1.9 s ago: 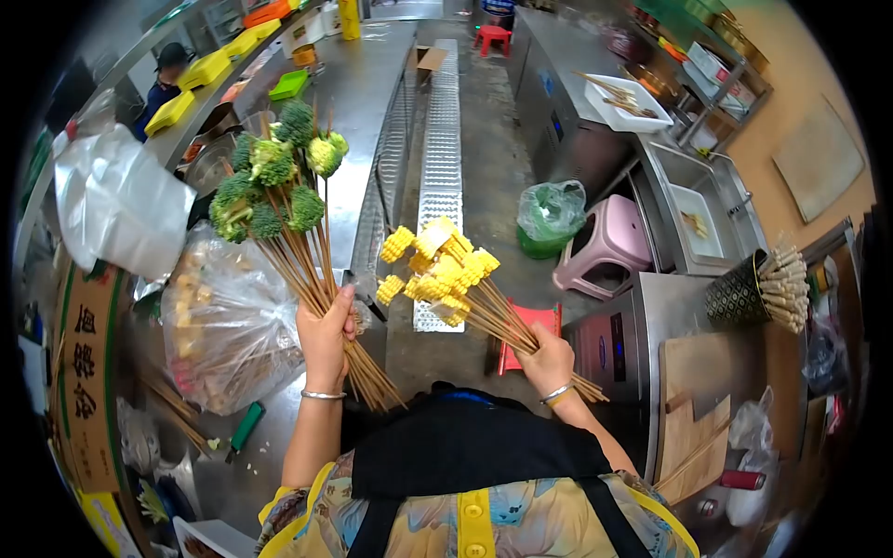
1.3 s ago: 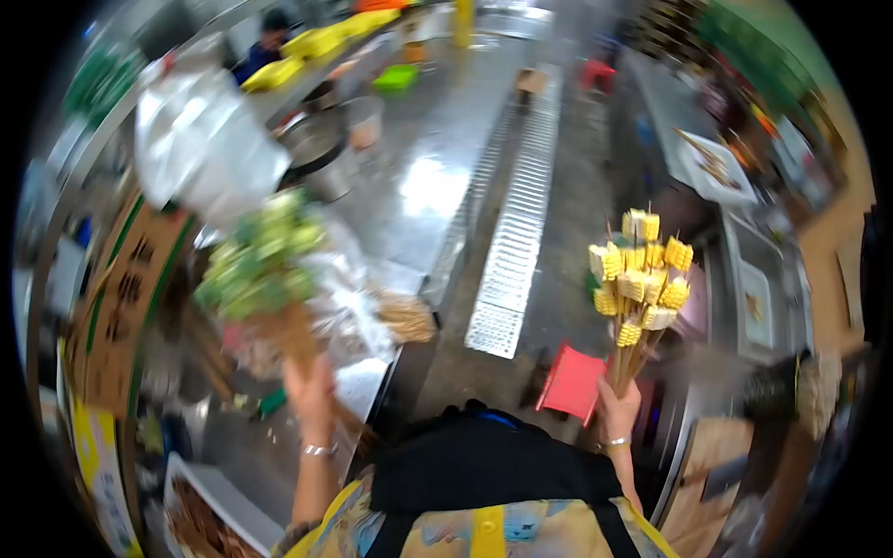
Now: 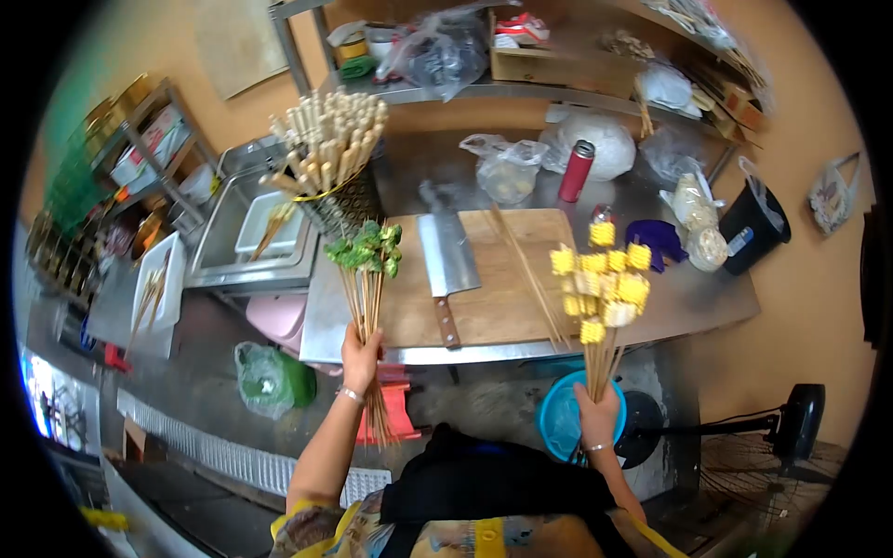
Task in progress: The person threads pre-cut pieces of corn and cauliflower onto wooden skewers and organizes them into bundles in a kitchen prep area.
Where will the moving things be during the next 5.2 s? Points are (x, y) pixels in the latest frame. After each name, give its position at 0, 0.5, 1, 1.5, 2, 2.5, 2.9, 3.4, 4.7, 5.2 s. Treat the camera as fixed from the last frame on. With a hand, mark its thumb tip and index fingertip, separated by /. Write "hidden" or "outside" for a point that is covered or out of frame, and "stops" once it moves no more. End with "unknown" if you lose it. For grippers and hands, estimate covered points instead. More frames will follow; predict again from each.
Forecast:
bundle of broccoli skewers: (366, 286) (398, 254) stops
bundle of corn skewers: (601, 300) (642, 309) (665, 299) (682, 284) (668, 282) (700, 333) (660, 252) (607, 191) (541, 264) (507, 266)
cleaver with wooden handle: (446, 268) (446, 268) (449, 257) (450, 193) stops
bunch of bare wooden skewers: (529, 276) (529, 276) (529, 276) (529, 276) (528, 272) (561, 260) (555, 217) stops
left hand: (381, 330)/(373, 329) (411, 297)/(385, 267) (449, 307)/(441, 278) (473, 217)/(468, 204) (536, 286)/(530, 260) (563, 259)/(556, 240) (644, 318)/(654, 292) (614, 264)/(622, 256) (508, 325)/(515, 316) (482, 337)/(480, 318)
right hand: (577, 385)/(583, 382) (594, 387)/(601, 383) (627, 379)/(635, 371) (652, 361)/(663, 355) (633, 356)/(642, 351) (654, 396)/(664, 391) (636, 326)/(646, 322) (649, 273)/(657, 268) (615, 262)/(614, 244) (596, 260)/(589, 234)

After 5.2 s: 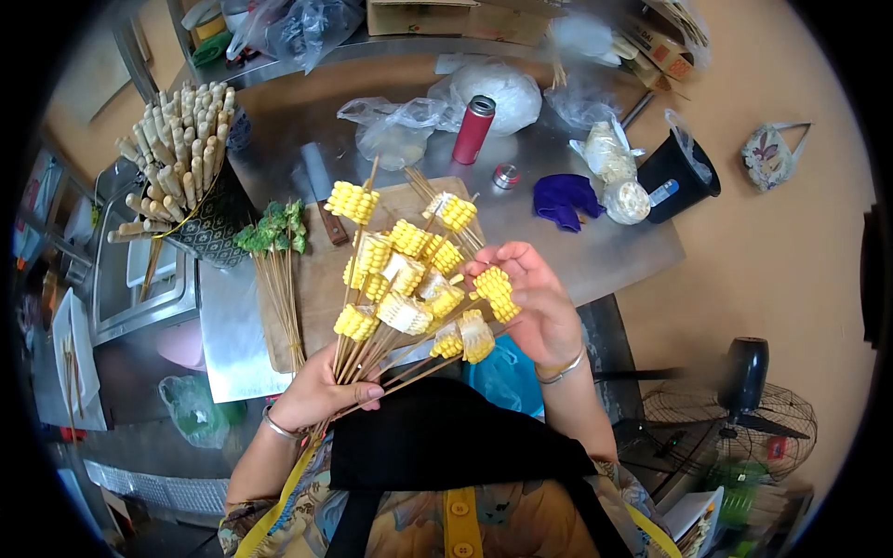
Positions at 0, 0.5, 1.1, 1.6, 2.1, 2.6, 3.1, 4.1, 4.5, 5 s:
bundle of corn skewers: (396, 296) (317, 278) (334, 268) (326, 269) (324, 263) (332, 273) (312, 276) (292, 261) (295, 258) (307, 263)
left hand: (384, 395)/(376, 367) (332, 371)/(320, 350) (349, 355)/(340, 334) (364, 366)/(344, 335) (360, 357)/(341, 331) (362, 366)/(346, 341) (353, 368)/(333, 338) (320, 340)/(316, 324) (320, 337)/(316, 324) (334, 357)/(330, 326)
right hand: (513, 289)/(501, 253) (397, 316)/(384, 290) (390, 297)/(396, 262) (392, 276)/(384, 251) (391, 258)/(389, 241) (393, 270)/(385, 247) (405, 288)/(385, 269) (353, 309)/(342, 300) (351, 304)/(327, 298) (351, 327)/(320, 304)

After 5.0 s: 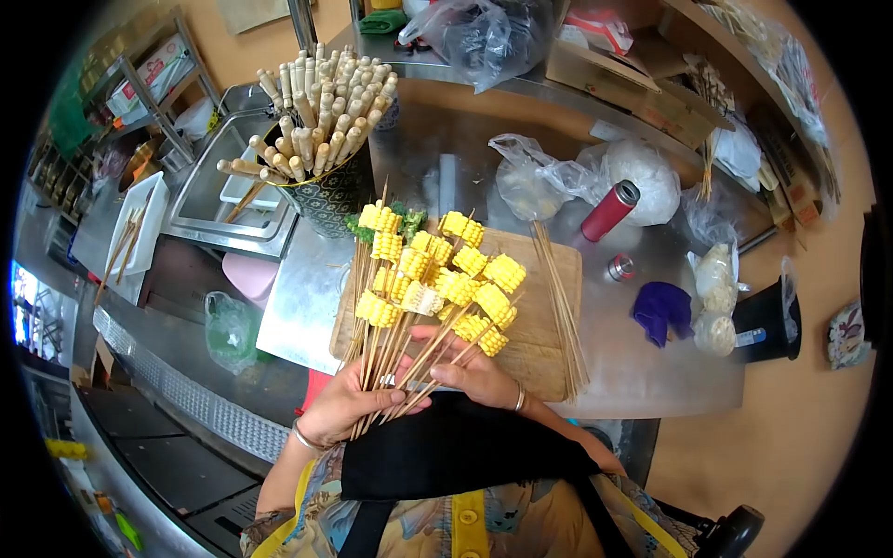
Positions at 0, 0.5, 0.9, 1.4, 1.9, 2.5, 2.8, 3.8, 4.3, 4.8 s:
bundle of corn skewers: (416, 293) (423, 295) (420, 303) (444, 312) (424, 305) (427, 300) (429, 295) (417, 274) (388, 293) (407, 302)
single skewer with corn: hidden hidden hidden (490, 345) (497, 340) (498, 330) (587, 296) (605, 290) stops
piece of corn: hidden hidden hidden hidden hidden hidden hidden (476, 274) (498, 322) (496, 316)
left hand: (404, 393)/(413, 362) (414, 394)/(408, 360) (407, 403)/(410, 367) (419, 414)/(422, 395) (409, 408)/(406, 397) (410, 396)/(410, 381) (416, 395)/(410, 386) (417, 367)/(410, 359) (396, 396)/(392, 372) (400, 403)/(395, 384)
right hand: (431, 371)/(411, 334) (513, 324)/(507, 292) (480, 329)/(473, 297) (512, 375)/(509, 361) (509, 368)/(502, 320) (464, 367)/(440, 371) (565, 321)/(543, 334) (541, 291)/(535, 269) (497, 302)/(512, 297) (509, 273)/(500, 262)

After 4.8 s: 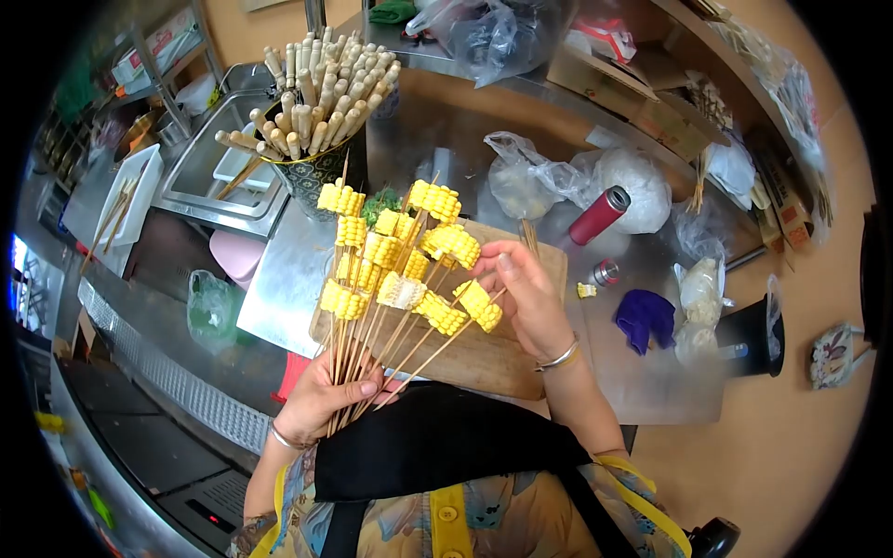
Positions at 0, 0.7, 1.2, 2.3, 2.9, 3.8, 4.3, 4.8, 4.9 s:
bundle of corn skewers: (391, 282) (396, 281) (407, 278) (397, 275) (301, 258) (366, 241) (363, 248) (420, 286) (421, 282)
piece of corn: (479, 304) (494, 307) (507, 306) (589, 314) stops
single wooden skewer: (438, 352) (433, 352) (435, 354) (430, 333) (446, 290) (501, 340) stops
left hand: (377, 384)/(372, 365) (391, 401)/(380, 371) (396, 394)/(383, 366) (393, 382)/(379, 365) (316, 370)/(297, 353) (363, 359)/(357, 337) (356, 364)/(354, 339) (379, 376)/(392, 341) (379, 375)/(389, 335)
right hand: (495, 260)/(487, 250) (472, 337)/(473, 285) (473, 330)/(480, 287) (496, 304)/(493, 300) (548, 220)/(544, 229) (435, 263)/(415, 236) (483, 282)/(441, 233) (546, 290)/(467, 258) (544, 291)/(470, 260)

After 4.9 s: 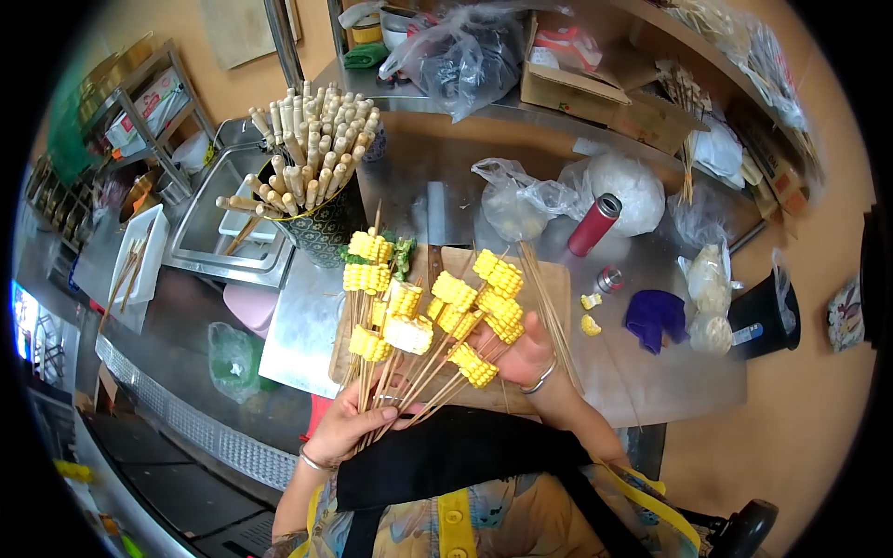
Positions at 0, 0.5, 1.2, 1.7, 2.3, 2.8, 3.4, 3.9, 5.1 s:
bundle of corn skewers: (421, 321) (424, 322) (431, 327) (428, 330) (428, 330) (438, 337) (429, 348) (431, 345) (420, 333)
left hand: (393, 408)/(399, 371) (398, 411)/(407, 376) (408, 422)/(415, 392) (403, 428)/(409, 397) (408, 426)/(414, 393) (413, 432)/(417, 391) (400, 410)/(420, 391) (403, 416)/(414, 385) (397, 409)/(399, 372)
right hand: (535, 314)/(465, 294) (522, 299)/(496, 259) (486, 319)/(499, 263) (511, 287)/(499, 266) (493, 325)/(515, 259) (508, 319)/(517, 283) (479, 335)/(462, 308) (467, 346)/(459, 316) (452, 379)/(451, 347)

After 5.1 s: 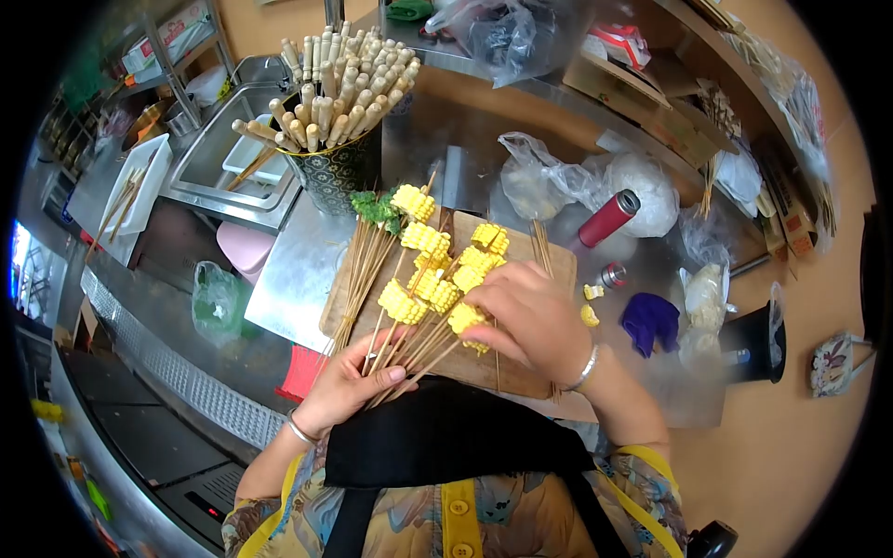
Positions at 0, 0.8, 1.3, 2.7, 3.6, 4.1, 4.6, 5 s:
bundle of corn skewers: (437, 290) (444, 294) (442, 302) (462, 312) (462, 310) (469, 307) (453, 296) (452, 313)
left hand: (402, 370)/(407, 329) (404, 377)/(412, 338) (405, 384)/(417, 350) (421, 402)/(438, 368) (411, 394)/(425, 362) (418, 398)/(434, 366) (401, 370)/(411, 332) (413, 381)/(420, 341)
right hand: (472, 343)/(478, 307) (494, 329)/(507, 307) (468, 331)/(471, 286) (501, 325)/(508, 323) (583, 296)/(586, 294) (548, 310)/(551, 293) (567, 306)/(569, 298) (493, 318)/(480, 295)

